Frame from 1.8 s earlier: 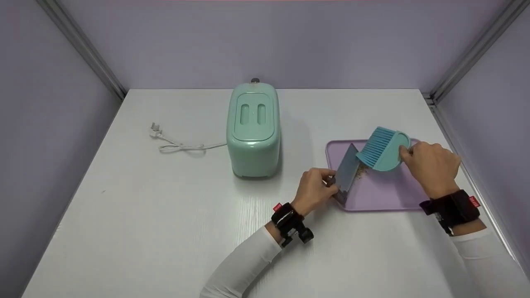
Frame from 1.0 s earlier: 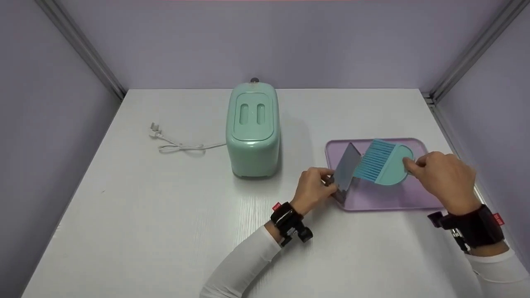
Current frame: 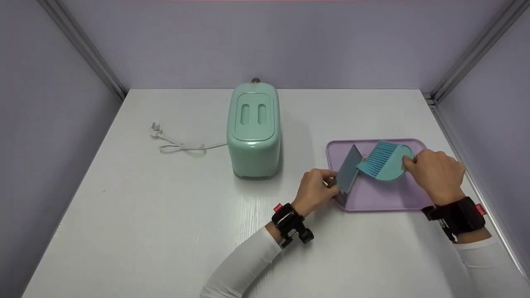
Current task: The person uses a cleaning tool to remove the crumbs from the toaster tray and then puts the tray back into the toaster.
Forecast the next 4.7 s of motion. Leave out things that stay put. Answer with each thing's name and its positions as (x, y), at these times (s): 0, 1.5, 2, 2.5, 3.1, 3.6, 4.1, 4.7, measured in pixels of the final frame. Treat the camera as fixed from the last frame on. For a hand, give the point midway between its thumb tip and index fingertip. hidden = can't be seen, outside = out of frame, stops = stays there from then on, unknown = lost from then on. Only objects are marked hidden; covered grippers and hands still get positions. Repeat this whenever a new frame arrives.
teal hand brush: (389, 161) (385, 148) (395, 159) (381, 172) (380, 172) (388, 162) (396, 152) (405, 151)
right hand: (413, 167) (407, 158) (418, 168) (406, 179) (406, 178) (412, 169) (419, 163) (427, 165)

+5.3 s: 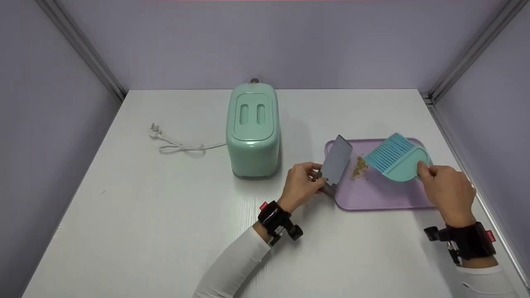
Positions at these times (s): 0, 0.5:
metal toaster crumb tray: (335, 163) (315, 160)
teal hand brush: (402, 160) (382, 176)
left hand: (323, 175) (304, 172)
right hand: (422, 176) (404, 194)

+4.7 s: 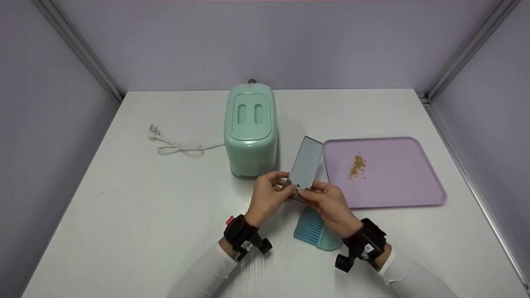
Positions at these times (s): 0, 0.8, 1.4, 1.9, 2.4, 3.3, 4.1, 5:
metal toaster crumb tray: (306, 167) (302, 170) (298, 184) (277, 206) (261, 212) (255, 206) (254, 199) (253, 190)
left hand: (291, 182) (290, 187) (277, 179) (254, 155) (256, 146) stops
right hand: (302, 188) (307, 194) (301, 206) (282, 226) (265, 232) (258, 225) (255, 217) (255, 202)

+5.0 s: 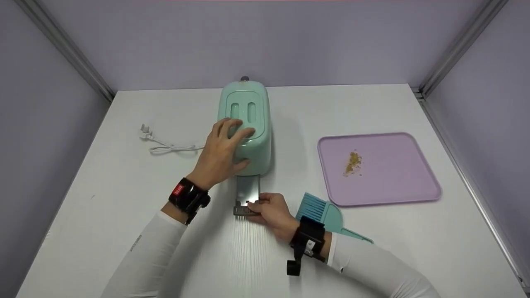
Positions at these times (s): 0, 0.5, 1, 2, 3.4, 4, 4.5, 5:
metal toaster crumb tray: (248, 190) (247, 187) (246, 183) (246, 183) (244, 178) (245, 178) (247, 177) hidden
right hand: (250, 202) (252, 192) (249, 185) (248, 187) (248, 177) (248, 182) (247, 180) (245, 178)

